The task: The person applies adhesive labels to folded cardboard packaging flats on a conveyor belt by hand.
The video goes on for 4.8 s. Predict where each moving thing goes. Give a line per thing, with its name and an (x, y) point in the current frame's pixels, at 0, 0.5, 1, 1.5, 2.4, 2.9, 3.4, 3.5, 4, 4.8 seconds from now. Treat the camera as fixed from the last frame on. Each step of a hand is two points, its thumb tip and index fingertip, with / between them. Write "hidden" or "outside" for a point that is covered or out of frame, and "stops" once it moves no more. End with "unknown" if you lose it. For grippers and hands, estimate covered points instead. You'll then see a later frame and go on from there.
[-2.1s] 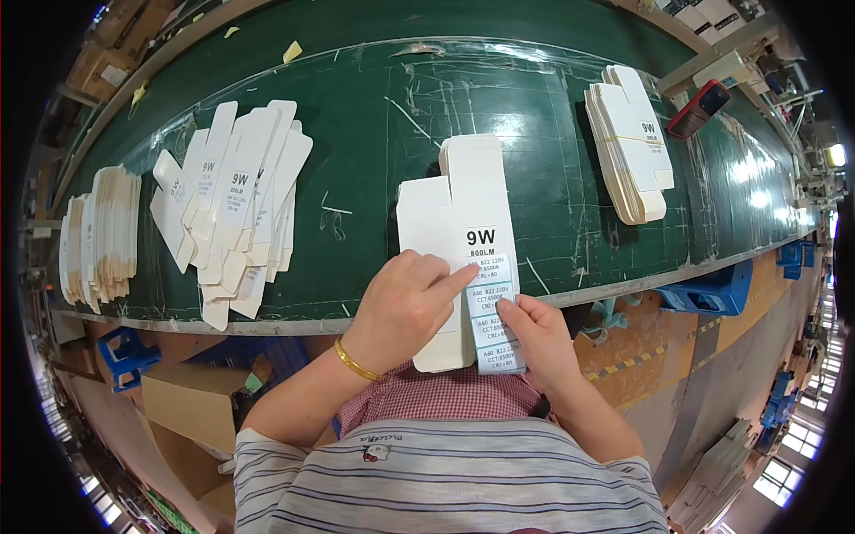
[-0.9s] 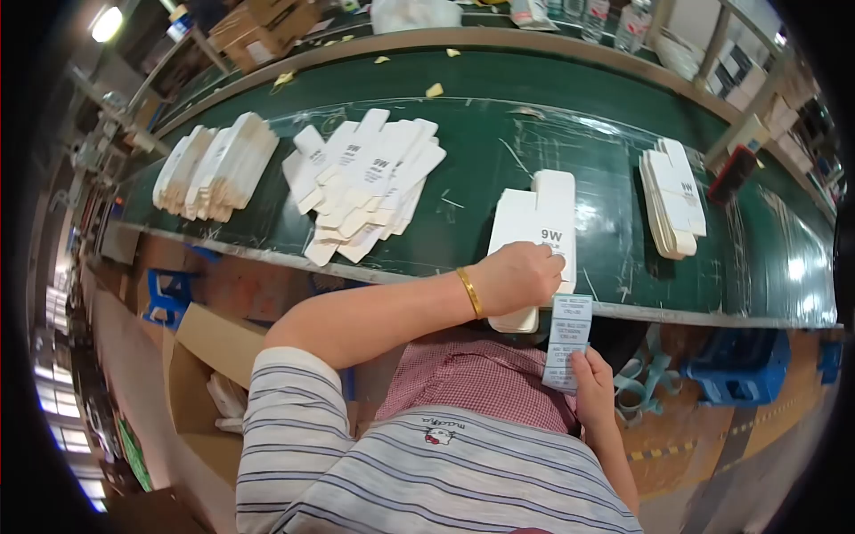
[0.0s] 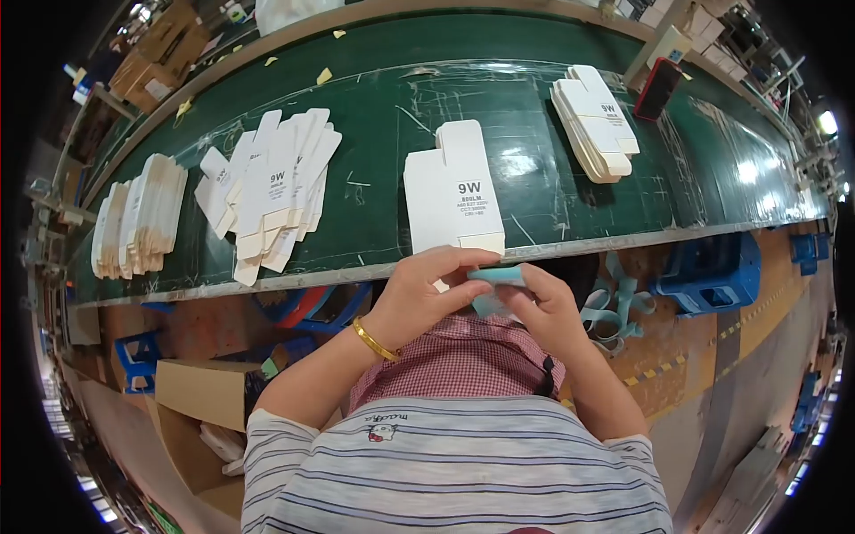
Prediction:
strip of labels on blue backing: (497, 287) (496, 279) (480, 268) (488, 271) (487, 263) (489, 265) (503, 291) (508, 294) (515, 302) (512, 292)
white 9W carton flat: (453, 203) (453, 203) (453, 203) (453, 203) (453, 203) (453, 203) (453, 203) (453, 203) (435, 194) (243, 200)
left hand: (479, 291)/(491, 261) (476, 269)/(485, 251) (458, 240)/(467, 226) (435, 238)/(449, 218) (440, 235)/(456, 208) (441, 232)/(459, 206) (439, 234)/(453, 209) (445, 236)/(458, 209) (446, 239)/(455, 230) (227, 206)/(196, 211)
right hand: (502, 295)/(495, 280) (500, 272)/(489, 269) (488, 272)/(480, 273) (493, 259)/(481, 265) (491, 246)/(479, 254) (492, 249)/(481, 258) (505, 303)/(500, 300) (510, 307)/(505, 303) (517, 313)/(510, 312) (515, 296)/(508, 302)

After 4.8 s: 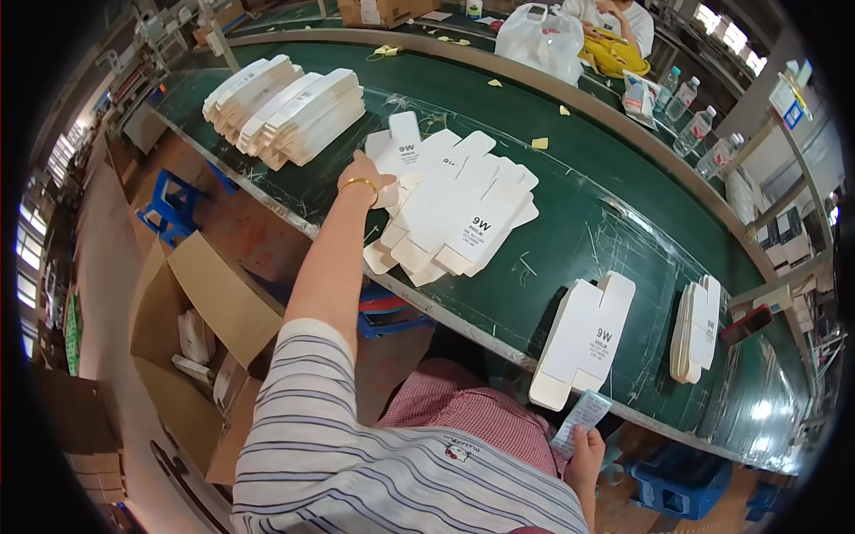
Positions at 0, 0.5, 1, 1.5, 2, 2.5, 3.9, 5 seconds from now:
strip of labels on blue backing: (580, 423) (600, 432) (523, 247) (486, 220) (504, 213) (479, 205) (617, 426) (588, 397)
white 9W carton flat: (398, 154) (408, 126) (443, 196) (447, 206) (451, 203) (444, 202) stops
left hand: (392, 180)/(356, 156) (372, 134)/(376, 135) (413, 163)/(399, 161) (428, 189)/(421, 164) (401, 171)/(394, 159) (429, 178)/(424, 170) (623, 407)/(624, 399) (578, 348)/(594, 341)
right hand: (580, 427)/(572, 428) (597, 443)/(592, 434) (524, 230)/(515, 232) (488, 207)/(481, 206) (506, 195)/(498, 198) (483, 193)/(476, 194) (626, 414)/(618, 429) (601, 382)/(586, 380)

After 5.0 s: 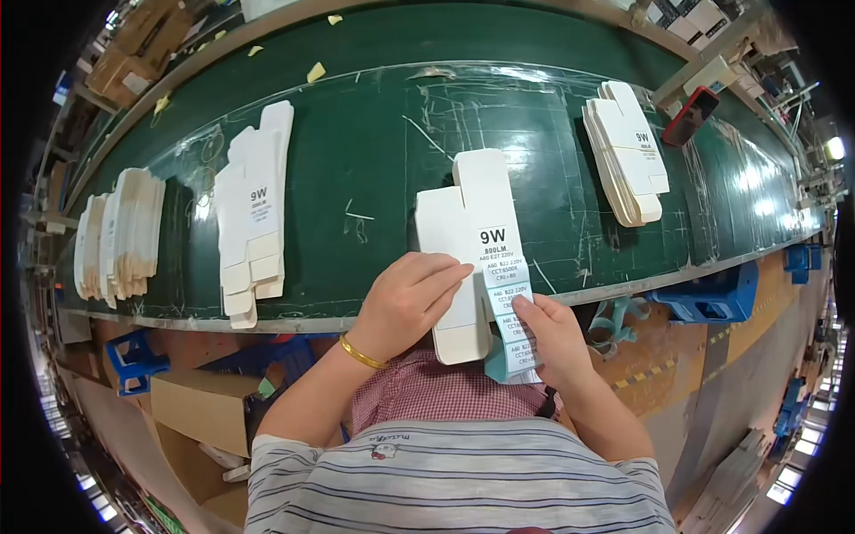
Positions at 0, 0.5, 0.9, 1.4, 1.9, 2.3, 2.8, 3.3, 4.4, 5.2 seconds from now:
strip of labels on blue backing: (513, 324) (511, 321) (512, 320) (512, 318) (508, 319) (537, 350) (545, 360) (508, 358) (513, 328) (508, 315)
white 9W carton flat: (468, 248) (468, 248) (468, 248) (468, 248) (468, 248) (468, 248) (418, 227) (250, 222) stops
right hand: (518, 300)/(500, 303) (515, 294)/(498, 298) (515, 294)/(498, 299) (514, 293)/(498, 299) (514, 330)/(510, 327) (543, 357)/(536, 354) (545, 362)/(535, 360) (514, 367)/(514, 362) (517, 319)/(504, 316) (510, 298)/(496, 303)

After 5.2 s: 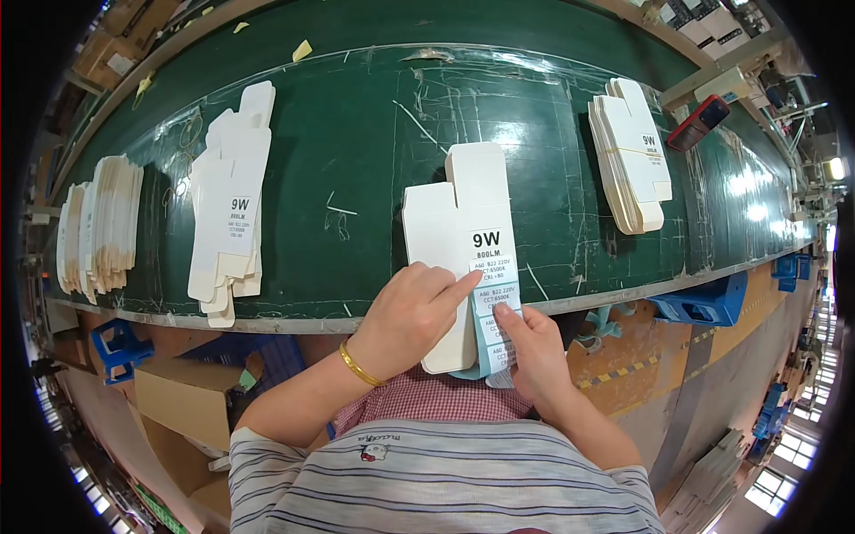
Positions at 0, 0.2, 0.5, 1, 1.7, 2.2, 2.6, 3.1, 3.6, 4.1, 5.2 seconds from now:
strip of labels on blue backing: (498, 324) (499, 324) (497, 325) (498, 324) (520, 357) (523, 375) (511, 369) (521, 397) (528, 378) (507, 333) (499, 325)
white 9W carton flat: (460, 251) (460, 251) (460, 251) (460, 251) (460, 251) (461, 239) (226, 196) (183, 216) stops
left hand: (448, 304)/(474, 278) (449, 304)/(474, 277) (450, 302)/(473, 275) (451, 300)/(476, 273) (467, 312)/(492, 287) (488, 317)/(488, 310) (260, 283)/(262, 271) (500, 400)/(516, 382) (506, 367)/(517, 354) (474, 297)/(485, 276) (446, 300)/(473, 275)
right hand: (502, 307)/(486, 311) (501, 307)/(485, 310) (502, 307)/(485, 310) (504, 308)/(488, 311) (525, 362)/(516, 360) (523, 378)/(512, 373) (518, 373)/(511, 370) (525, 386)/(520, 369) (525, 362)/(521, 356) (511, 330)/(499, 333) (505, 304)/(491, 310)

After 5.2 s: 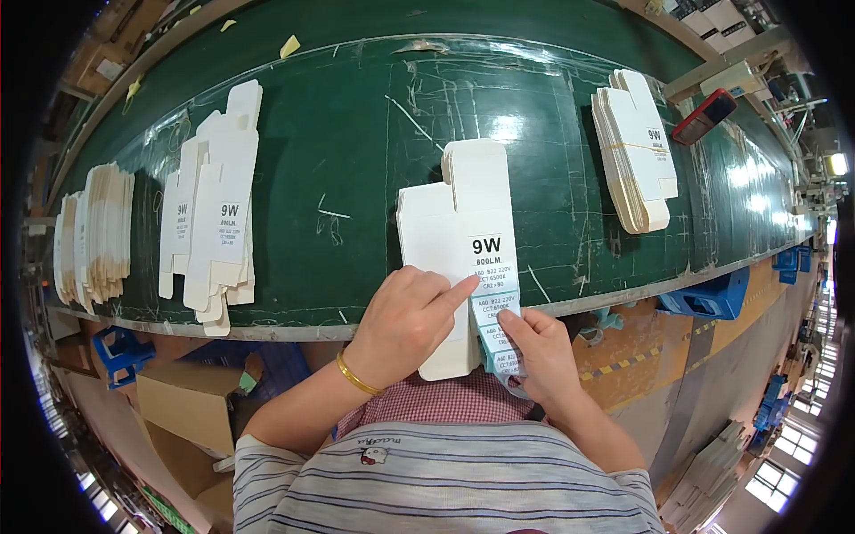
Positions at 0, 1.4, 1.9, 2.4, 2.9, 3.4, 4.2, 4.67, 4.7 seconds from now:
strip of labels on blue backing: (500, 331) (521, 377) (518, 384) (504, 384) (556, 407) (543, 381) (499, 331) stops
white 9W carton flat: (457, 254) (461, 249) (315, 214) (207, 237) stops
left hand: (444, 308)/(472, 282) (484, 320)/(483, 306) (301, 338)/(294, 324) (310, 348)/(306, 322) (531, 410)/(545, 390) (519, 377)/(521, 362) (442, 313)/(473, 291) (444, 311)/(469, 282) (444, 311)/(469, 282)
right hand: (505, 310)/(491, 316) (525, 377)/(519, 381) (519, 381)/(511, 383) (509, 384)/(509, 387) (557, 395)/(552, 381) (547, 380)/(541, 369) (504, 303)/(487, 308) unknown

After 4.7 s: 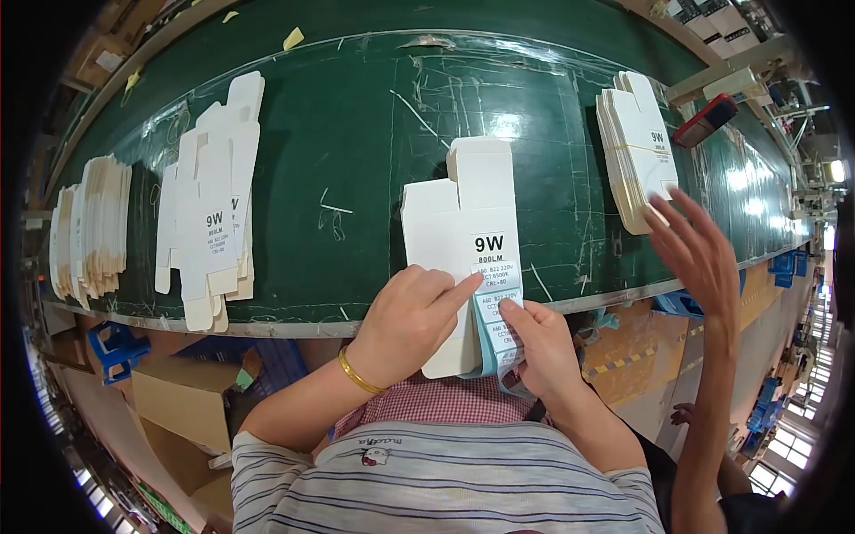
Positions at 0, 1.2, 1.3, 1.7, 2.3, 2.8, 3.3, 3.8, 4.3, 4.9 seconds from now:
strip of labels on blue backing: (500, 328) (499, 326) (499, 325) (538, 367) (538, 378) (521, 368) (519, 367) (530, 371) (550, 381) (595, 421)
white 9W carton flat: (167, 224) (167, 224) (167, 224) (167, 224) (167, 224) (167, 224) (169, 227) (137, 201) (234, 239) (234, 239)
white 9W carton flat: (461, 252) (461, 252) (461, 252) (461, 252) (465, 252) (207, 215) (217, 214) (217, 214) hidden hidden
left hand: (448, 308)/(474, 279) (455, 299)/(487, 273) (456, 298)/(488, 273) (461, 315)/(486, 292) (468, 335)/(469, 328) (207, 280)/(205, 266) (166, 254)/(146, 253) (121, 242)/(122, 242) (220, 276)/(205, 248) (581, 416)/(603, 391)
right hand: (508, 301)/(490, 308) (502, 309)/(487, 313) (500, 321)/(490, 320) (537, 374)/(536, 365) (537, 378)/(532, 373) (523, 367)/(516, 362) (518, 365)/(511, 362) (531, 365)/(524, 360) (553, 387)/(548, 373) (600, 414)/(613, 384)

